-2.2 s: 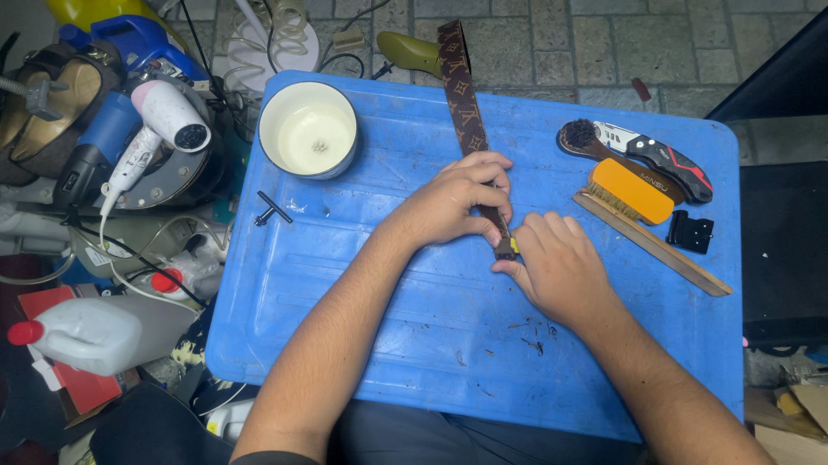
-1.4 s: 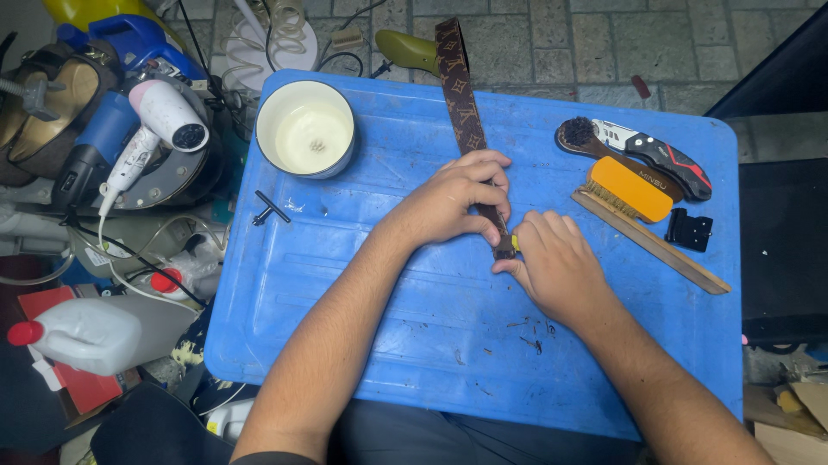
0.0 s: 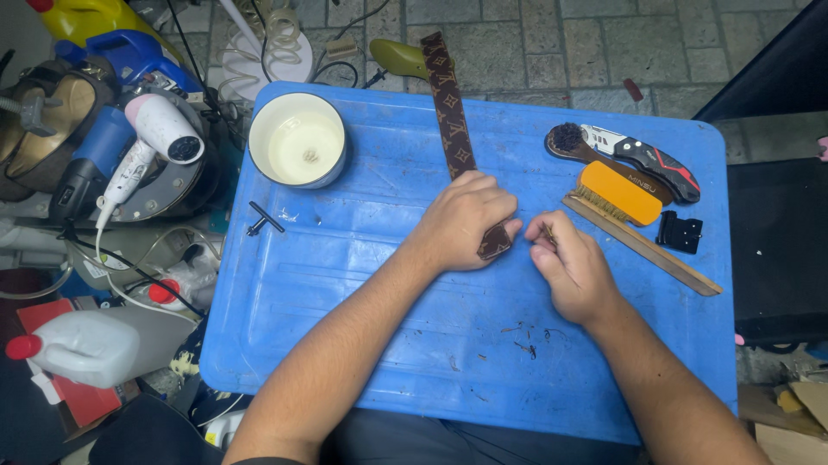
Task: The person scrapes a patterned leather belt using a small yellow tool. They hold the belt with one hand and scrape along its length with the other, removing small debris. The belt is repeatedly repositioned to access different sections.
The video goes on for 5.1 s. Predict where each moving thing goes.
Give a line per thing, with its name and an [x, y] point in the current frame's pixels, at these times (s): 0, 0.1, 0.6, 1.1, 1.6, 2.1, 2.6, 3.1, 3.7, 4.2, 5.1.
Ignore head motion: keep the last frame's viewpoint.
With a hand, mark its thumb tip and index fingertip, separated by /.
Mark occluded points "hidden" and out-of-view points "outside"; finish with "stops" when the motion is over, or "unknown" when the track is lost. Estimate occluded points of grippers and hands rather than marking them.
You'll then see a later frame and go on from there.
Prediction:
brown patterned leather belt: [453, 129] [451, 131] [437, 127] [434, 125] [413, 124] [409, 127] [409, 127] [409, 127] [403, 128] stops
left hand: [519, 228]/[501, 221] [521, 223]/[504, 222] [530, 214]/[506, 208] [507, 218]/[506, 202] [524, 209]/[502, 202] stops
right hand: [536, 249]/[532, 236] [549, 244]/[532, 231] [546, 248]/[543, 218] [523, 249]/[531, 219] [525, 242]/[529, 224] [527, 233]/[528, 225] [535, 244]/[531, 225] [533, 241]/[527, 229] [545, 226]/[532, 225] [539, 235]/[528, 227] [527, 228]/[527, 225]

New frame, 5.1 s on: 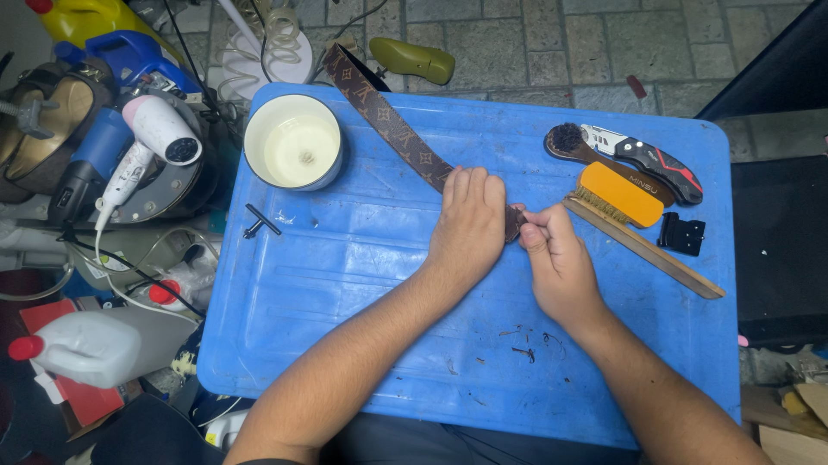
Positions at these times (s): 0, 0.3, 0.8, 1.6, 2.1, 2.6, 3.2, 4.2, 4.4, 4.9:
brown patterned leather belt: [392, 128] [396, 128] [374, 199] [350, 243] [349, 266] [418, 284] [424, 354] [393, 369] [388, 378] [447, 367]
small yellow scraper blade: hidden [528, 209] [528, 231] [426, 154] [383, 268] [455, 259] [417, 455] [555, 269] [558, 233] [532, 248]
left hand: [517, 207]/[495, 198] [521, 207]/[496, 184] [264, 359]/[320, 314] [135, 384]/[102, 375] [336, 303]/[308, 252] outside/[324, 434] [531, 232]/[506, 196] [511, 270]/[527, 234] [494, 259]/[517, 217] [502, 244]/[500, 235]
right hand: [524, 228]/[523, 225] [534, 217]/[532, 213] [491, 234]/[499, 209] [426, 154]/[406, 141] [375, 265]/[357, 248] [463, 251]/[441, 243] [412, 443]/[390, 441] [523, 262]/[534, 247] [551, 247]/[547, 223] [522, 256]/[518, 218]

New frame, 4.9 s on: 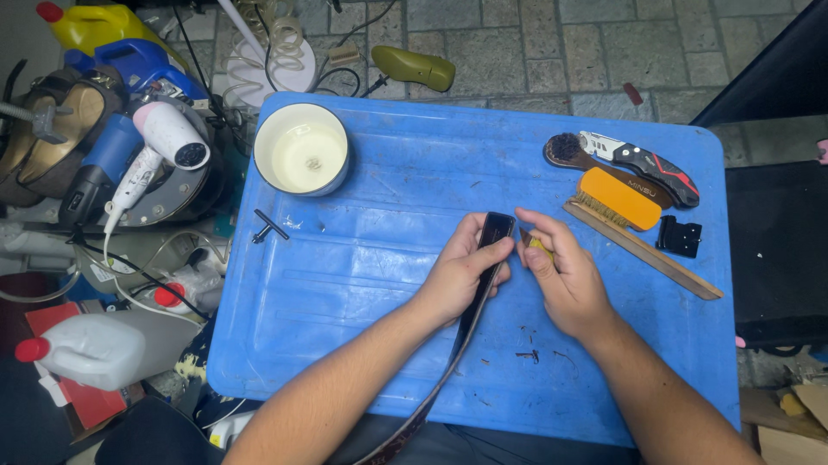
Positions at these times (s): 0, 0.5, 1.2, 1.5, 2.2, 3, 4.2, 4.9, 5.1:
brown patterned leather belt: [452, 362] [452, 351] [456, 351] [454, 351] [452, 348] [453, 351] [446, 353] [424, 353] [418, 348]
small yellow scraper blade: [536, 244] [535, 248] [529, 249] [527, 250] [533, 248] [530, 250] [534, 250] [549, 220] [543, 236]
left hand: [506, 241]/[504, 232] [509, 234]/[513, 240] [510, 244]/[510, 247] [513, 247]/[511, 251] [517, 248]/[516, 252] [520, 250]/[512, 255] [526, 256]/[513, 259] [510, 252]/[523, 266] [483, 230]/[494, 247]
right hand: [527, 252]/[522, 215] [525, 255]/[519, 220] [520, 257]/[516, 232] [521, 259]/[515, 235] [536, 257]/[519, 238] [527, 260]/[519, 242] [542, 256]/[527, 248] [557, 228]/[543, 210] [544, 246]/[532, 218]

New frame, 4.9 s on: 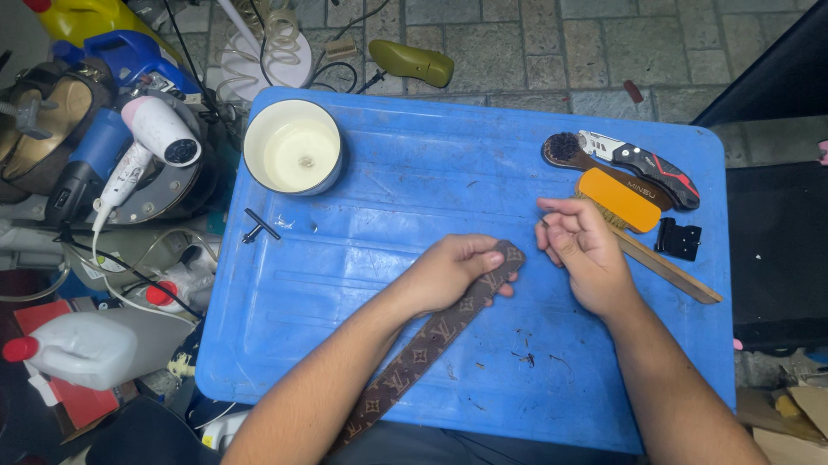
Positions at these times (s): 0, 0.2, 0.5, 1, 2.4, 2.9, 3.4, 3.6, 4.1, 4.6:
brown patterned leather belt: [418, 354] [412, 348] [417, 357] [418, 365] [406, 388] [411, 385] [410, 385] [408, 387] [497, 244] [404, 389]
small yellow scraper blade: [546, 220] [539, 236] [524, 256] [517, 256] [515, 258] [517, 247] [519, 256] [517, 256] [512, 240] [550, 243]
left hand: [505, 252]/[519, 266] [478, 229]/[490, 247] [481, 222]/[489, 253] [485, 226]/[491, 254] [486, 233]/[486, 249] [491, 233]/[491, 249] [490, 235]/[488, 249] [489, 235]/[486, 247] [500, 243]/[491, 252] [520, 274]/[498, 259]
right hand: [553, 228]/[539, 210] [540, 246]/[529, 217] [509, 264]/[508, 225] [502, 258]/[503, 226] [499, 260]/[502, 238] [518, 254]/[511, 235] [511, 263]/[507, 238] [506, 261]/[504, 242] [521, 243]/[504, 242] [554, 226]/[547, 223]

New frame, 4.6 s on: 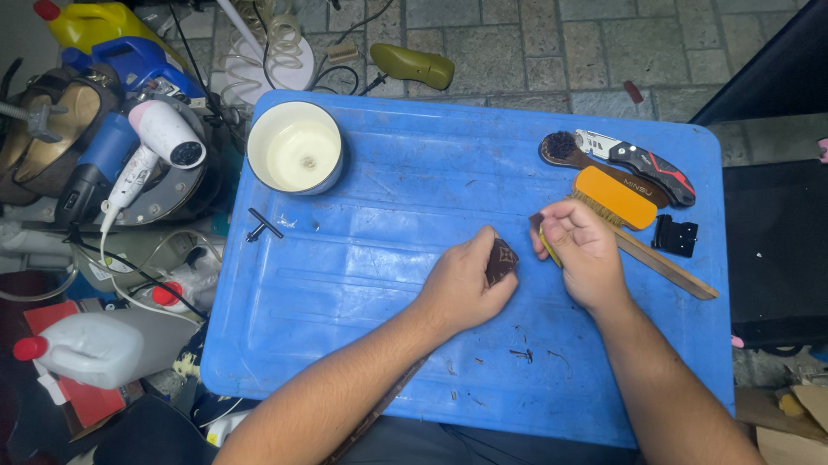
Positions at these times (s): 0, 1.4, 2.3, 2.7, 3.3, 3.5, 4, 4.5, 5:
brown patterned leather belt: [401, 384] [301, 306] [301, 299] [302, 300] [301, 300] [301, 300] [307, 301] [309, 304] [303, 316]
small yellow scraper blade: [545, 239] [533, 239] [521, 243] [522, 241] [519, 244] [519, 244] [524, 247] [526, 242] [524, 239]
left hand: [515, 269]/[494, 254] [510, 248]/[497, 253] [505, 263]/[509, 271] [507, 262]/[511, 272] [508, 262]/[505, 273] [508, 261]/[504, 275] [509, 253]/[508, 274] [512, 245]/[513, 268] [515, 247]/[512, 268]
right hand: [549, 222]/[542, 220] [491, 270]/[515, 235] [484, 266]/[519, 243] [485, 265]/[521, 245] [486, 261]/[521, 246] [485, 262]/[523, 254] [489, 260]/[520, 256] [495, 259]/[520, 249] [496, 260]/[520, 239]

